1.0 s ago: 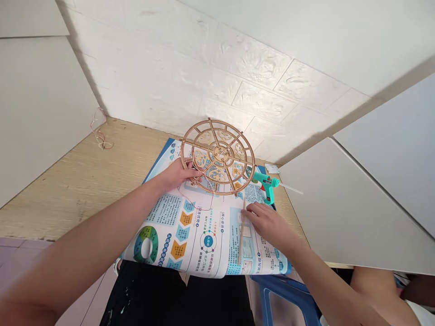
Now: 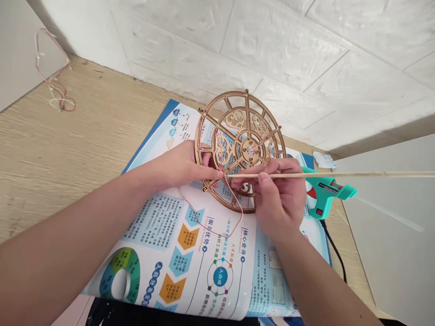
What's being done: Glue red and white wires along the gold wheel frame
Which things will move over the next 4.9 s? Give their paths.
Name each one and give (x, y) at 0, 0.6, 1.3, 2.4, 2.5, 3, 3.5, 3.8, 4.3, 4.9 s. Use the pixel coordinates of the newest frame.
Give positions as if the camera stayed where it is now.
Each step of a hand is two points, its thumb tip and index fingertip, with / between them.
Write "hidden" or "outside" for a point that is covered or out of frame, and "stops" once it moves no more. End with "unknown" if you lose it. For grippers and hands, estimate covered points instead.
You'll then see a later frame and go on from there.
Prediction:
gold wheel frame with red and white wires: (245, 150) (242, 152) (243, 152) (242, 153) (242, 153) (242, 153) (242, 153) (246, 152) (250, 152) (267, 143)
long wooden stick: (330, 175) (307, 176) (304, 176) (302, 185) (302, 184) (303, 183) (304, 182) (314, 176) (323, 187) (257, 156)
left hand: (226, 177)/(208, 173) (226, 177)/(212, 177) (224, 178)/(201, 170) (226, 178)/(200, 171) (226, 177)/(201, 172) (226, 177)/(198, 170) (226, 178)/(199, 169) (227, 179)/(204, 172) (228, 177)/(217, 180) (233, 180)/(226, 169)
right hand: (259, 172)/(266, 173) (258, 172)/(266, 175) (253, 174)/(261, 179) (247, 179)/(251, 185) (247, 179)/(252, 184) (247, 179)/(252, 185) (241, 181)/(245, 183) (251, 177)/(257, 180) (257, 182)/(264, 187) (249, 182)/(250, 196)

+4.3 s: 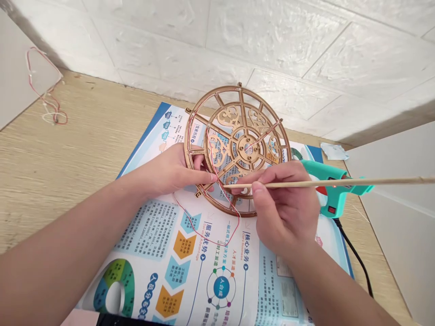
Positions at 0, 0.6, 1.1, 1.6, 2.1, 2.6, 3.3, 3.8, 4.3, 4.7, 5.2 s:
gold wheel frame with red and white wires: (242, 149) (260, 138) (265, 130) (263, 134) (254, 137) (257, 135) (255, 136) (257, 135) (251, 143) (248, 144) (247, 144)
long wooden stick: (328, 183) (257, 152) (227, 175) (234, 164) (386, 184) (338, 209) (329, 200) (334, 192) (321, 201) (313, 204) (309, 199)
left hand: (221, 179)/(209, 183) (225, 181)/(218, 169) (226, 179)/(192, 176) (225, 181)/(193, 177) (224, 177)/(203, 171) (224, 181)/(213, 168) (222, 179)/(213, 170) (224, 180)/(214, 170) (222, 179)/(192, 172) (221, 180)/(220, 170) (221, 180)/(223, 170)
right hand: (251, 182)/(258, 187) (245, 182)/(246, 198) (230, 199)/(245, 220) (240, 196)/(254, 212) (391, 159)/(304, 177) (254, 182)/(251, 191) (252, 181)/(246, 192) (261, 174)/(258, 185) (252, 181)/(250, 189) (250, 185)/(246, 193) (249, 183)/(249, 195)

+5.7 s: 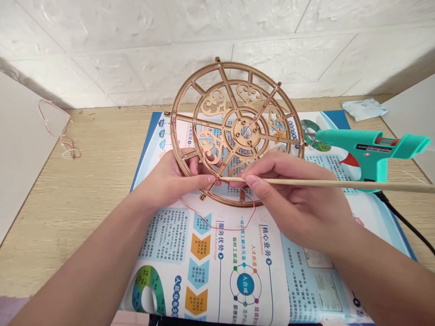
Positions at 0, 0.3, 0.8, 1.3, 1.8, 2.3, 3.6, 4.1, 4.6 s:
gold wheel frame with red and white wires: (241, 133) (241, 133) (241, 133) (242, 133) (245, 131) (247, 134) (243, 139) stops
long wooden stick: (327, 183) (328, 180) (324, 189) (322, 201) (434, 132) (355, 185) (364, 167) (374, 159) (358, 176)
left hand: (221, 178)/(190, 180) (223, 180)/(189, 179) (222, 180)/(190, 179) (222, 180)/(196, 178) (220, 175)/(205, 173) (218, 175)/(207, 170) (212, 168)/(211, 164) (214, 175)/(213, 161) (217, 178)/(214, 159)
right hand: (247, 176)/(248, 191) (248, 173)/(252, 187) (246, 180)/(246, 193) (245, 188)/(245, 199) (296, 135)/(304, 155) (253, 179)/(245, 179) (256, 168)/(249, 174) (260, 168)/(263, 166) (248, 188)/(254, 189)

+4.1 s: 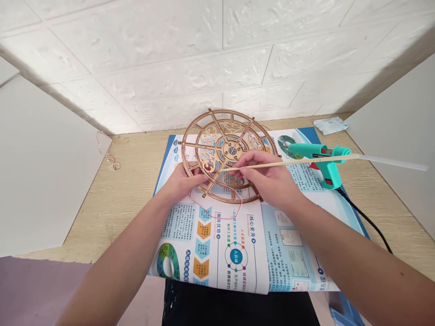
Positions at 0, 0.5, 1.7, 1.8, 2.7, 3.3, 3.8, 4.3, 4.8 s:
gold wheel frame with red and white wires: (231, 153) (231, 154) (222, 154) (221, 155) (221, 156) (221, 152) (216, 153) (215, 153) (212, 155)
long wooden stick: (290, 163) (286, 172) (276, 167) (275, 170) (273, 182) (291, 208) (288, 205) (276, 216) (312, 227)
left hand: (211, 177)/(211, 169) (213, 178)/(212, 167) (212, 180)/(210, 178) (212, 180)/(205, 182) (210, 180)/(192, 183) (198, 162)/(201, 164) (205, 180)/(213, 157) (227, 192)/(232, 168) (226, 208)/(233, 178)
right hand: (236, 171)/(238, 169) (230, 183)/(234, 184) (222, 172)/(227, 185) (222, 175)/(224, 186) (220, 177)/(223, 187) (228, 176)/(233, 172) (247, 158)/(233, 168) (242, 166)/(237, 170) (250, 172)/(234, 158)

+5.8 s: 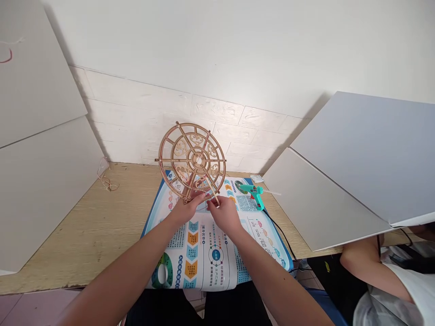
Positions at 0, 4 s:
long wooden stick: (213, 190) (232, 183)
left hand: (208, 192)/(208, 183) (206, 196)/(199, 177)
right hand: (205, 201)/(209, 206) (215, 189)/(216, 192)

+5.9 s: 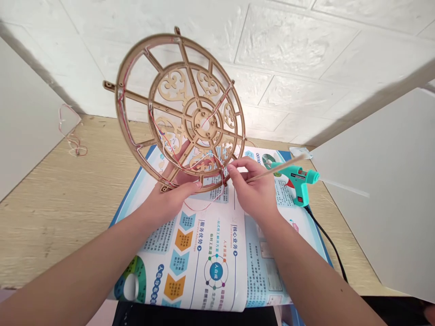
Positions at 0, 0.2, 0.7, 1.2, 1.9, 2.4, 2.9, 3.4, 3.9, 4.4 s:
gold wheel frame with red and white wires: (192, 118) (202, 127) (198, 125) (194, 116) (190, 120) (197, 123) (214, 131) (215, 133) (215, 134) (213, 137)
teal hot glue gun: (297, 178) (297, 178) (297, 178) (297, 178) (297, 178) (305, 176) (290, 185) (284, 194) (279, 196) (278, 196)
long wooden stick: (277, 169) (290, 164) (234, 188) (419, 205) (257, 245) stops
left hand: (200, 180)/(206, 170) (194, 189)/(192, 186) (199, 176)/(197, 136) (204, 179)/(193, 135) (201, 182)/(194, 140) (204, 177)/(194, 136) (212, 177)/(201, 138) (214, 179)/(208, 146) (219, 182)/(211, 149) (223, 184)/(210, 145)
right hand: (228, 165)/(228, 172) (249, 157)/(242, 165) (226, 179)/(222, 176) (332, 164)/(270, 170) (289, 225)/(273, 214) (294, 179)/(302, 193) (282, 192)/(268, 198) (266, 202)/(259, 204) (258, 205)/(255, 207) (257, 204)/(256, 209)

